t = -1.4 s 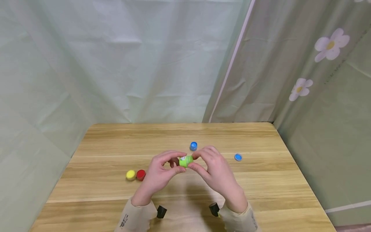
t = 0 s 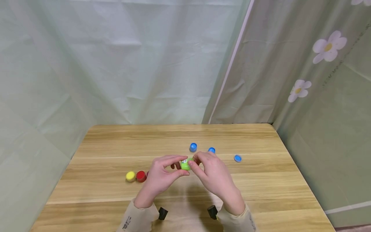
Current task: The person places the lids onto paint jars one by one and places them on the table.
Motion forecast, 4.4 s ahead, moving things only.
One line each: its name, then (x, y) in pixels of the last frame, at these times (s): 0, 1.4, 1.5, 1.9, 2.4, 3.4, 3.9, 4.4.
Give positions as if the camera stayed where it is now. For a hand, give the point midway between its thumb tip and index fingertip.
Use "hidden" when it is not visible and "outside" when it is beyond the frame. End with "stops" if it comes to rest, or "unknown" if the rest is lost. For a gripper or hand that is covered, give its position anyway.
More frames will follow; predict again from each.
green paint jar: (185, 164) (162, 172) (162, 172) (162, 174) stops
green jar lid: (191, 162) (163, 169) (163, 170) (162, 172) stops
left hand: (182, 167) (159, 172) (158, 173) (157, 175) (157, 176) (179, 154) (185, 149) (188, 147)
right hand: (185, 165) (204, 153) (206, 154) (209, 155) (211, 156) (230, 161) (227, 171) (226, 172)

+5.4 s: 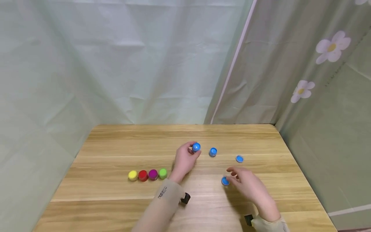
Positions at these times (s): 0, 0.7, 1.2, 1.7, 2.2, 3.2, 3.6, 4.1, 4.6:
light blue paint jar: (196, 148) (186, 155) (189, 154) (188, 155) (190, 158) (191, 161) stops
light blue jar lid: (225, 181) (225, 181) (215, 164) (204, 152) (197, 156) (198, 159) stops
left hand: (192, 147) (183, 154) (185, 155) (184, 156) (185, 158) (188, 161) stops
right hand: (221, 175) (215, 183) (205, 166) (195, 151) (190, 156) (191, 162) stops

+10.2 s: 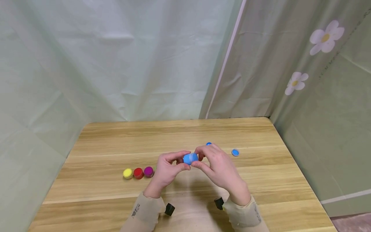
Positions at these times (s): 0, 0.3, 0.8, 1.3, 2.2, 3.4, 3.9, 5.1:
light blue paint jar: (188, 159) (188, 158) (185, 158) (172, 151) (168, 169) stops
light blue jar lid: (195, 157) (194, 157) (191, 157) (176, 149) (169, 167) stops
left hand: (183, 159) (183, 158) (182, 158) (170, 152) (165, 170) (165, 171) (175, 159) (205, 146)
right hand: (187, 161) (186, 161) (186, 159) (196, 151) (210, 150) (207, 152) (226, 145) (232, 153)

